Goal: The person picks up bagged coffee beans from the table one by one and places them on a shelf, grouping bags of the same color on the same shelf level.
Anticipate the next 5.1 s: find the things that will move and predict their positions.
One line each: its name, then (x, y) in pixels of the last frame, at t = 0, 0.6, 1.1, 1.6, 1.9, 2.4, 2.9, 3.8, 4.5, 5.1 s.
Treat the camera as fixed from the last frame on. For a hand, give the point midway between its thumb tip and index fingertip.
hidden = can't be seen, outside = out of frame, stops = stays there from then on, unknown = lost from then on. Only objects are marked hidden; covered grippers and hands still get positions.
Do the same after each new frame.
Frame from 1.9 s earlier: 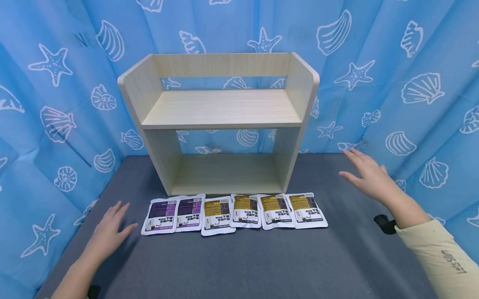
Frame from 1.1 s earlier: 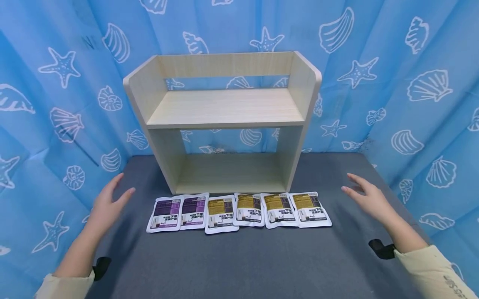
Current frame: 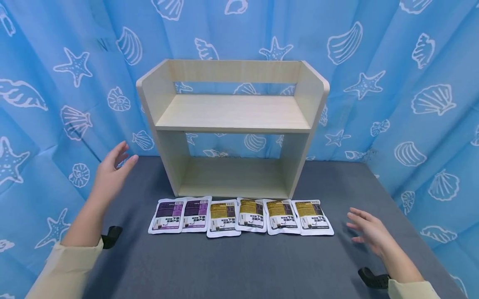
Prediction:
yellow and white coffee bag: (312, 218) (312, 218) (312, 218) (312, 218) (312, 218) (315, 218) (316, 217) (317, 211) (316, 208) (314, 203)
left hand: (133, 146) (135, 129) (139, 112) (147, 100) (149, 96) stops
right hand: (355, 209) (356, 218) (351, 221) (344, 225) (340, 228) (338, 229) (341, 225) (341, 219) (341, 216) (340, 211)

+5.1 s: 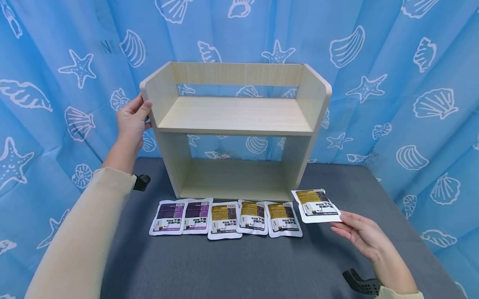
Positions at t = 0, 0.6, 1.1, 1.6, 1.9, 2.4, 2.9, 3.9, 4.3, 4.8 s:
yellow and white coffee bag: (317, 205) (314, 199) (313, 194) (312, 190) (312, 187) (311, 181) (310, 178) (308, 167) (308, 160) (308, 152)
right hand: (343, 213) (342, 206) (342, 202) (342, 199) (343, 195) (343, 190) (341, 186) (340, 176) (341, 169) (341, 160)

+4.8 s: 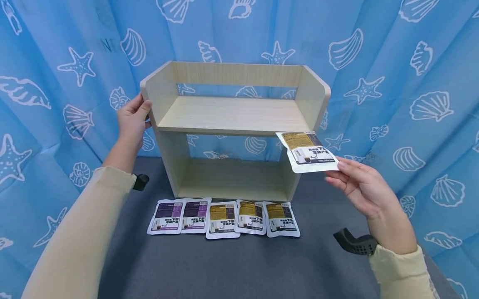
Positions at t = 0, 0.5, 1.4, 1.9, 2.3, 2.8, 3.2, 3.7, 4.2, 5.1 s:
yellow and white coffee bag: (307, 152) (306, 144) (293, 133) (290, 126) (288, 122) (285, 119) (284, 117) stops
right hand: (339, 161) (337, 154) (324, 142) (317, 133) (316, 129) (311, 124) (312, 120) (308, 119) (309, 117) (310, 123)

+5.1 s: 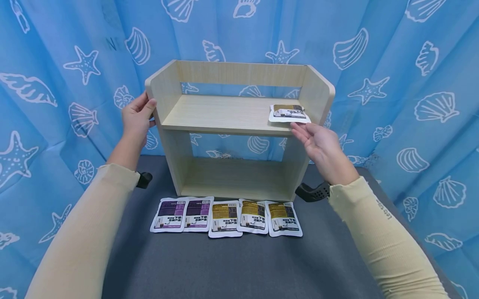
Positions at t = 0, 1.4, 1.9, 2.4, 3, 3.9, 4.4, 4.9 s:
right hand: (313, 122) (326, 141) (332, 150) (337, 157) (339, 165) (341, 174) (341, 181) (339, 191)

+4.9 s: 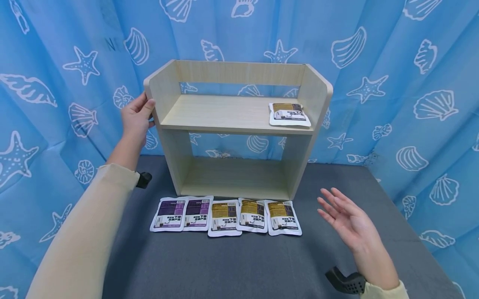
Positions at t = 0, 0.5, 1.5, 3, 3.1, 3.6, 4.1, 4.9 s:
right hand: (338, 190) (336, 197) (338, 205) (327, 220) (325, 221) (317, 228) (310, 229) (304, 221)

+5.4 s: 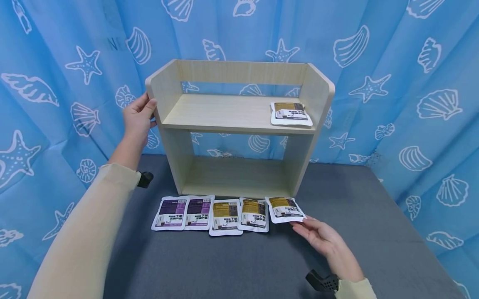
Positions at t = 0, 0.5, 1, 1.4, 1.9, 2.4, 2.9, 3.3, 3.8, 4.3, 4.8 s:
yellow and white coffee bag: (285, 209) (286, 205) (285, 202) (283, 200) (281, 196) (281, 193) (279, 189) (278, 186) (277, 182) (276, 178) (276, 171)
right hand: (309, 218) (310, 214) (310, 210) (309, 207) (306, 204) (306, 201) (304, 197) (304, 193) (302, 190) (303, 185) (303, 179)

